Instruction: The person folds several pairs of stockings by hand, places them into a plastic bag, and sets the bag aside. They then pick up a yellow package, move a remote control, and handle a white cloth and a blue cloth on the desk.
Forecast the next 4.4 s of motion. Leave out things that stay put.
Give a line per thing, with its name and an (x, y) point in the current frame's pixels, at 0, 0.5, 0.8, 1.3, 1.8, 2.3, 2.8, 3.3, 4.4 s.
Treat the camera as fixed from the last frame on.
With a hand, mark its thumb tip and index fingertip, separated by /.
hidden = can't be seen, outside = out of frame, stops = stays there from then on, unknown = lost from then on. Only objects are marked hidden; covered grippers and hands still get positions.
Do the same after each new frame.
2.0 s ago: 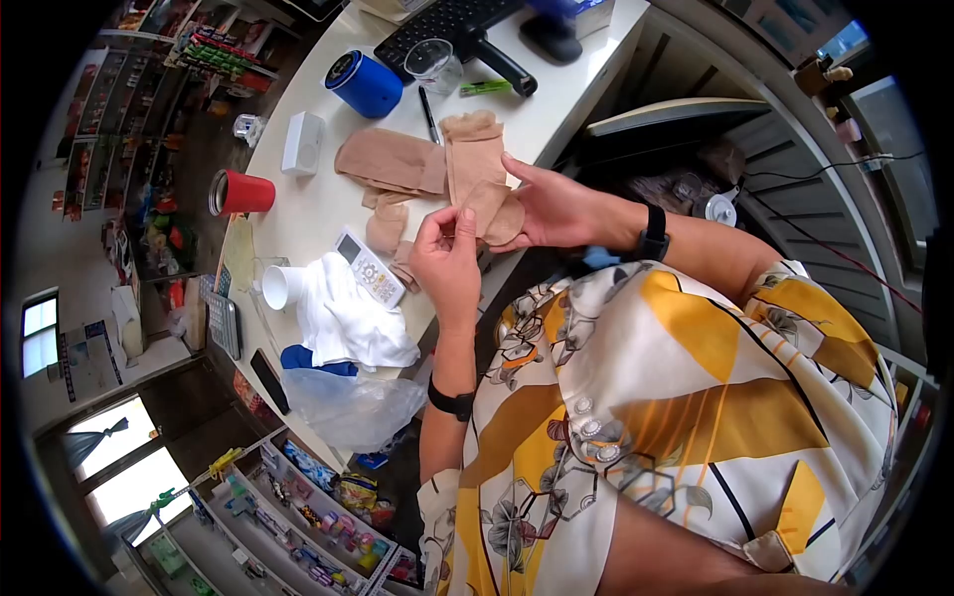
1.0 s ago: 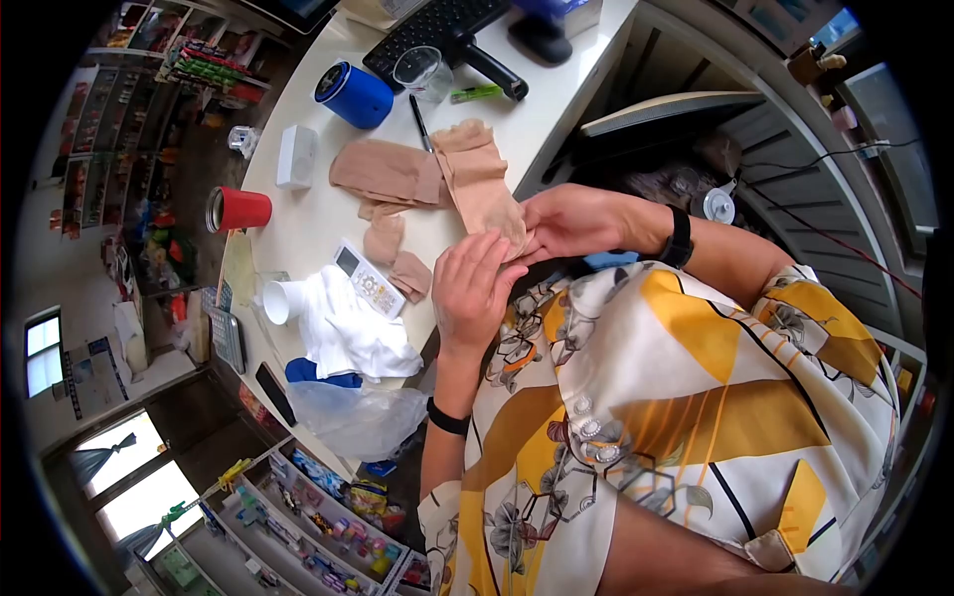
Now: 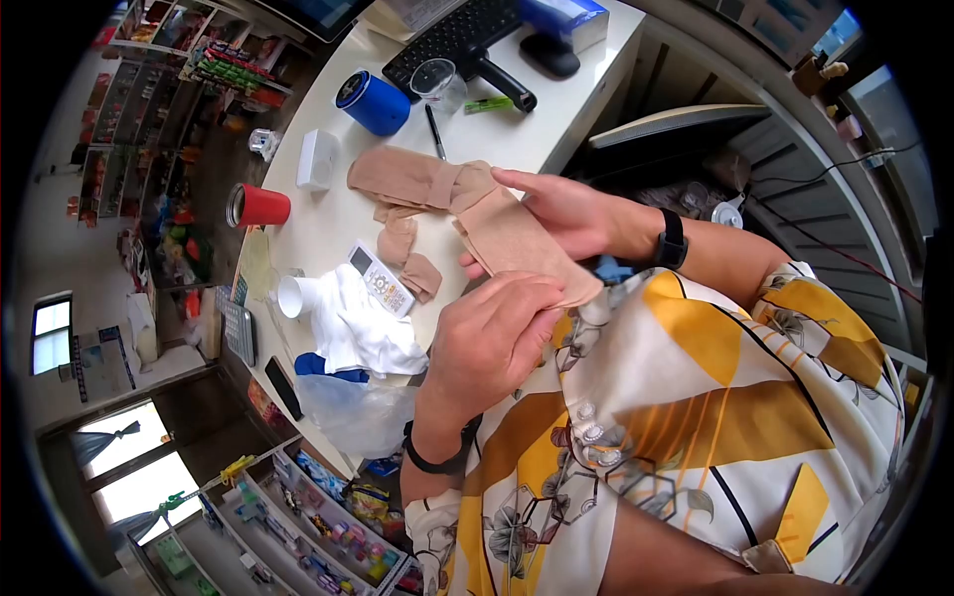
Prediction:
light beige stockings: (519, 246) (512, 255) (512, 236) (484, 220) (480, 222) (476, 210) (480, 207) (490, 199) (488, 216)
left hand: (551, 305)/(548, 288) (496, 247)/(481, 237) (518, 272)/(505, 243) (485, 238)/(458, 220) (475, 228)/(462, 217) (482, 238)/(456, 222) (497, 256)/(494, 243) (505, 252)/(498, 234) (486, 220)/(484, 218)
right hand: (493, 180)/(464, 239) (488, 209)/(463, 226) (501, 218)/(473, 216) (489, 204)/(464, 226) (490, 201)/(461, 227) (494, 215)/(473, 210) (492, 202)/(469, 196) (497, 206)/(482, 190) (495, 206)/(490, 191)

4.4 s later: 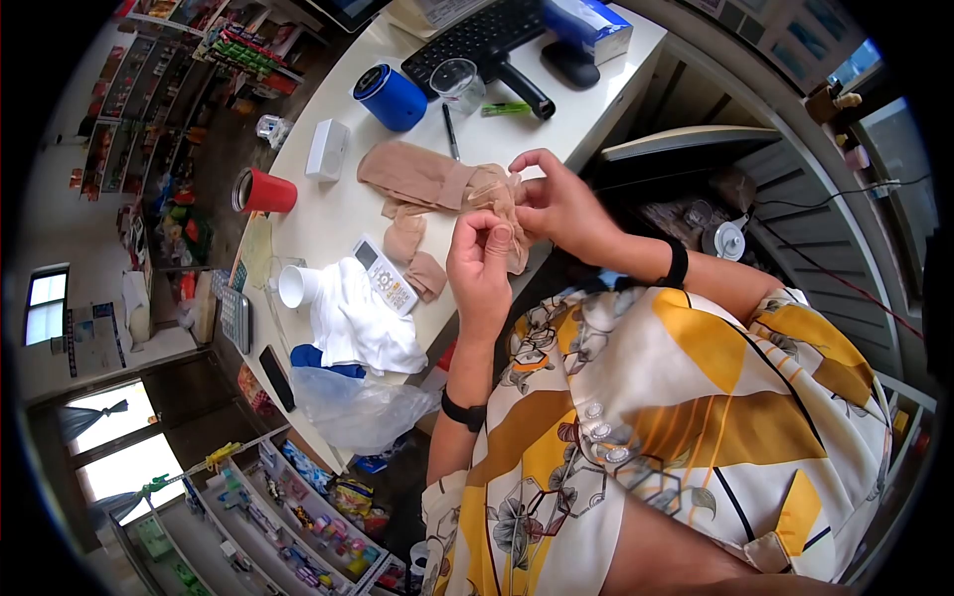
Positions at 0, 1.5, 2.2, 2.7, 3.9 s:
left hand: (502, 225)/(500, 223) (496, 208)/(476, 189) (500, 215)/(492, 206) (493, 232)/(468, 209) (425, 249)/(399, 220)
right hand: (511, 211)/(507, 197) (514, 230)/(497, 232) (517, 197)/(494, 194) (513, 213)/(502, 215) (501, 225)/(497, 225)

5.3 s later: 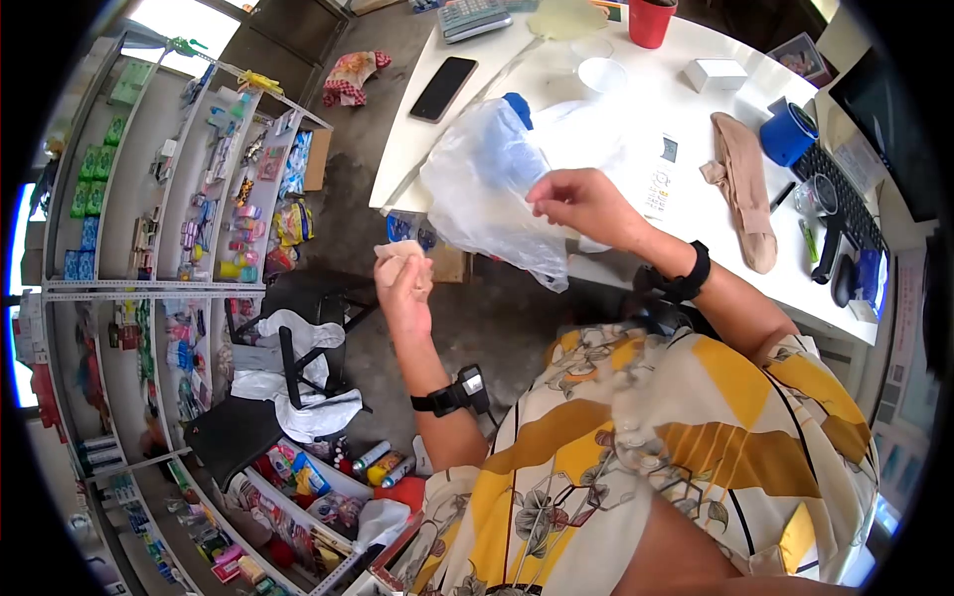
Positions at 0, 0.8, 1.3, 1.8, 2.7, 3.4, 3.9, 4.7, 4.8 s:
light beige stockings: (400, 259) (404, 275) (372, 254) (500, 243) (560, 265) (519, 156) (519, 156) hidden hidden
translucent white plastic bag: (489, 186) (456, 133) (456, 172) (428, 222) (545, 253) (483, 119) (506, 153) stops
left hand: (411, 257)/(398, 247) (379, 318)/(388, 309) (358, 265)/(357, 252) (515, 271)/(497, 219) (585, 286)/(584, 257) (506, 164)/(503, 141) (636, 224)/(637, 213) (745, 172)/(745, 177) (748, 159)/(748, 161)
right hand: (544, 206)/(534, 203) (548, 134)/(523, 115) (563, 124)/(528, 91) (475, 193)/(497, 186) (600, 255)/(580, 240) (673, 151)/(664, 123) (795, 256)/(789, 246) (781, 273)/(782, 265) (787, 264)/(785, 259)

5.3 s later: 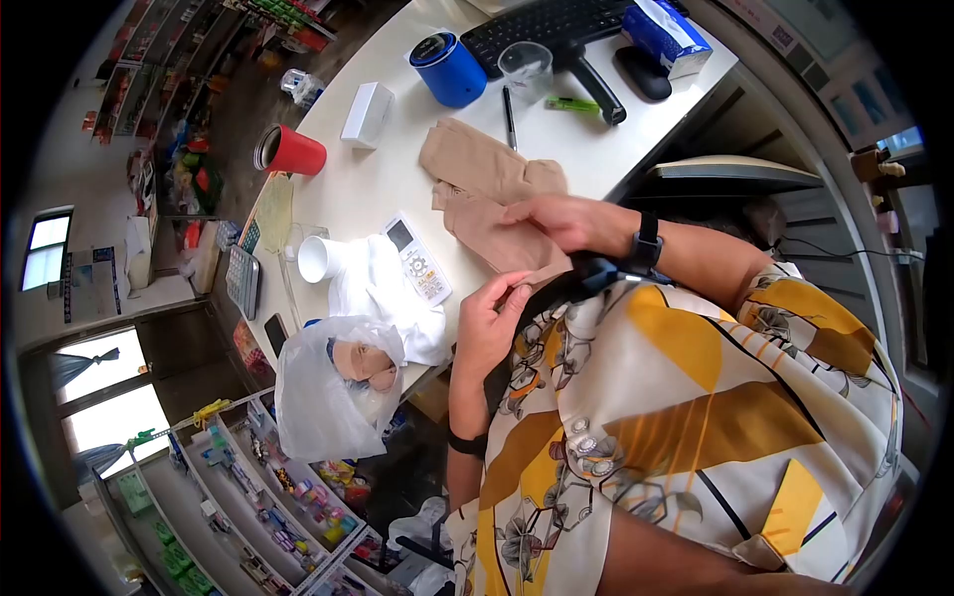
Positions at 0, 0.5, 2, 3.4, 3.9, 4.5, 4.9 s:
pinkish-brown stockings: (504, 240) (525, 256) (453, 230) (487, 246) (481, 245) (487, 262) (500, 270)
left hand: (528, 289)/(527, 277) (481, 241)/(475, 231) (405, 246)/(392, 252) (507, 283)/(502, 273) (504, 286)/(496, 277) (504, 283)/(497, 274) (522, 295)/(505, 282)
right hand: (501, 217)/(483, 223) (537, 258)/(508, 246) (558, 205)/(538, 250) (516, 258)/(503, 269) (511, 264)/(504, 278) (507, 264)/(498, 274) (508, 264)/(496, 272)

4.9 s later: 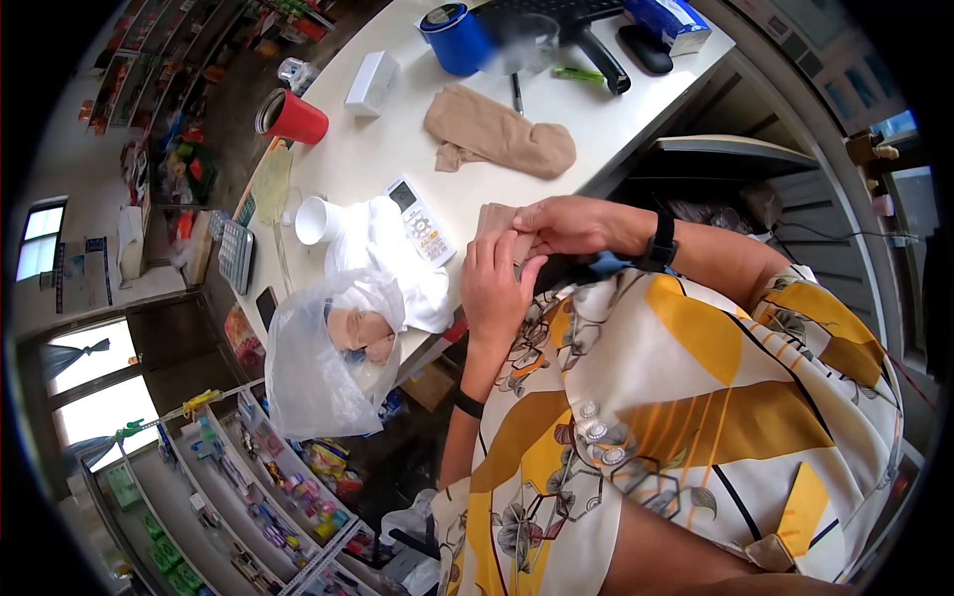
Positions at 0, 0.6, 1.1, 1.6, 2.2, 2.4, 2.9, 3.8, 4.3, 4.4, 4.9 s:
pinkish-brown stockings: (505, 229) (510, 221) (507, 204) (510, 215) (507, 213) (507, 214) (506, 206) (515, 200) (516, 225) (519, 233) (518, 199)
left hand: (532, 248)/(514, 234) (487, 233)/(478, 229) (528, 230)/(523, 219) (498, 223)/(487, 217) (498, 222)/(485, 219) (495, 223)/(486, 220) (507, 224)/(504, 224) (521, 235)/(516, 211) (497, 203)/(496, 203) (498, 204)/(499, 207) (517, 219)/(513, 215)
right hand: (516, 220)/(502, 230) (516, 205)/(496, 206) (515, 205)/(505, 207) (517, 207)/(494, 198) (516, 205)/(488, 190) (518, 205)/(492, 189) (515, 202)/(501, 201) (516, 204)/(500, 193) (510, 206)/(507, 212) (513, 214)/(510, 221) (518, 180)/(506, 181)

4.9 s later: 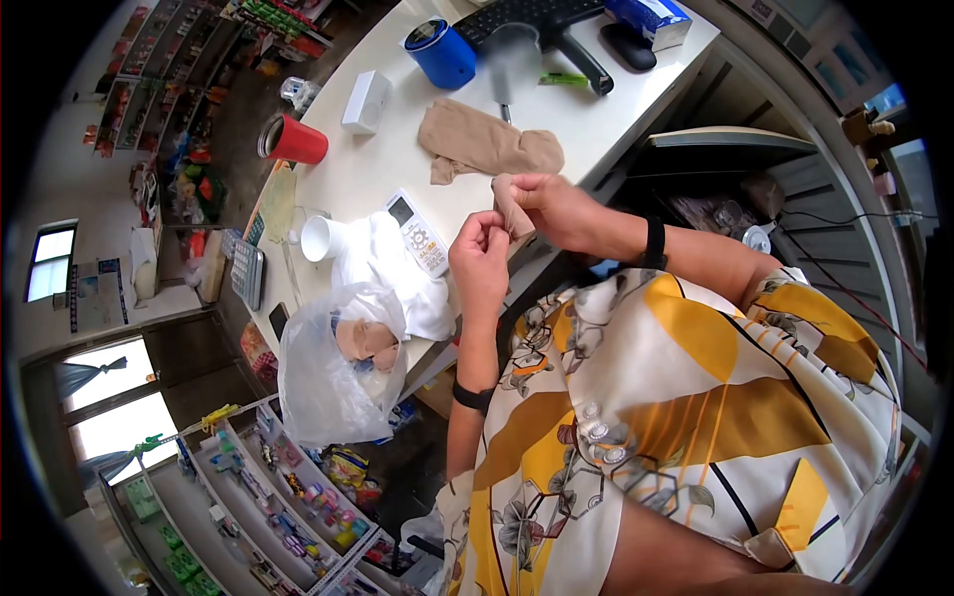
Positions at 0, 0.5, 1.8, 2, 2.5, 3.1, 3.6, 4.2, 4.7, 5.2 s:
pinkish-brown stockings: (511, 207) (494, 197) (375, 343) stops
tan stockings: (487, 143) (487, 143) (487, 143) (487, 143) (487, 143) (476, 152) (486, 162) (486, 161) (478, 160) (474, 154)
left hand: (506, 228)/(502, 224) (507, 229)/(497, 239) (345, 366)/(331, 360) (347, 380)/(337, 372) (527, 193)/(520, 180) (515, 189)/(508, 178) (518, 203)/(512, 192) (526, 203)/(523, 193) (513, 199)/(509, 195) (512, 208)/(489, 187)
right hand: (505, 190)/(494, 191) (494, 187)/(477, 191) (498, 183)/(492, 190) (522, 148)/(515, 155) (560, 139)/(552, 123) (537, 157)/(555, 164) (562, 167)/(558, 165) (596, 174)/(588, 171) (526, 171)/(543, 174) (519, 163)/(540, 173)

